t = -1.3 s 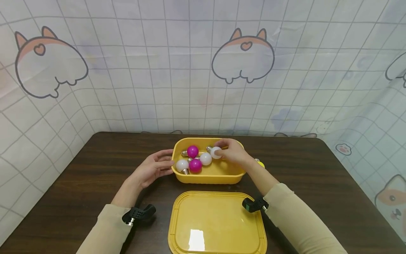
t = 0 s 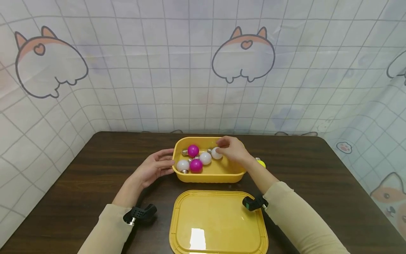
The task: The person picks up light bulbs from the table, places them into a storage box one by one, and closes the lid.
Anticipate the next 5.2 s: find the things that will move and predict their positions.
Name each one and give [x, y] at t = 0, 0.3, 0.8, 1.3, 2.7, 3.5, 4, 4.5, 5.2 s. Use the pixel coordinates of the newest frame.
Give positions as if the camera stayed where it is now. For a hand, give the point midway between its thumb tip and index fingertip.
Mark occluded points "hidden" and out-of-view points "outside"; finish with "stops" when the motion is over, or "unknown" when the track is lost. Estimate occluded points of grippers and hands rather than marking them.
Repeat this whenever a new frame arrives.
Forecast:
right hand: [215, 146] [216, 143] [222, 141] [233, 140] [254, 148] [257, 158] [256, 161] [255, 163] [257, 157]

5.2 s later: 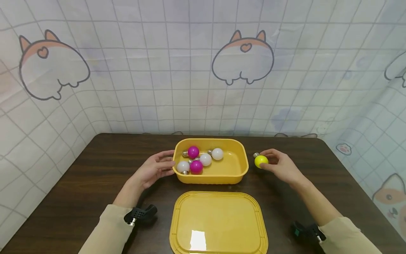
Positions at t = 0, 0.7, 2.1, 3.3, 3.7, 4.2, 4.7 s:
yellow light bulb: [261, 161] [257, 149] [230, 151] [219, 159] [217, 162] [216, 166] [213, 172]
right hand: [257, 158] [254, 147] [228, 149] [218, 157] [216, 159] [215, 164] [215, 162]

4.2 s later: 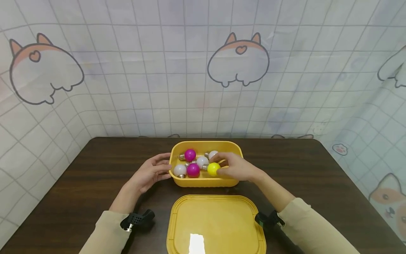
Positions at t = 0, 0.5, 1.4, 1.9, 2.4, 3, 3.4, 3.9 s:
left hand: [172, 159] [172, 158] [168, 174] [168, 201] [172, 205] [174, 210] [173, 212] [173, 214]
right hand: [212, 167] [212, 165] [244, 151] [257, 189] [255, 204] stops

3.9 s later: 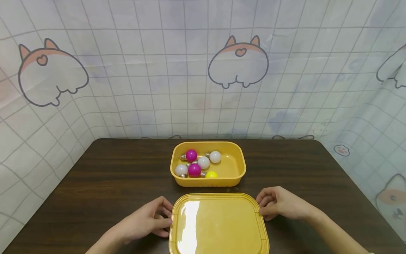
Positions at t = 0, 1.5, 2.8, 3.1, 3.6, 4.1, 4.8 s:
yellow plastic box lid: [218, 224] [215, 214] [212, 183] [213, 177] [214, 166] [212, 160] [211, 149]
left hand: [175, 212] [171, 198] [170, 171] [171, 168] [174, 160] [171, 155] [171, 148]
right hand: [255, 205] [256, 194] [252, 174] [251, 170] [251, 159] [249, 157] [252, 147]

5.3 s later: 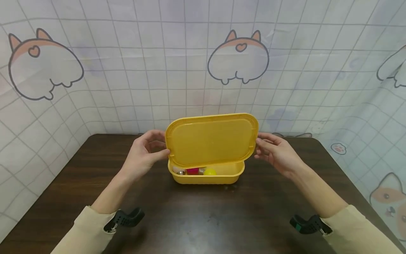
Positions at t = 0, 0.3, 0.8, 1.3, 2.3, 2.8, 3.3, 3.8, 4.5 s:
yellow plastic box lid: [212, 141] [212, 140] [212, 143] [210, 150] [208, 154] [208, 154] [206, 154] [206, 156] [206, 157]
right hand: [252, 138] [251, 138] [252, 138] [247, 147] [243, 150] [243, 150] [239, 152] stops

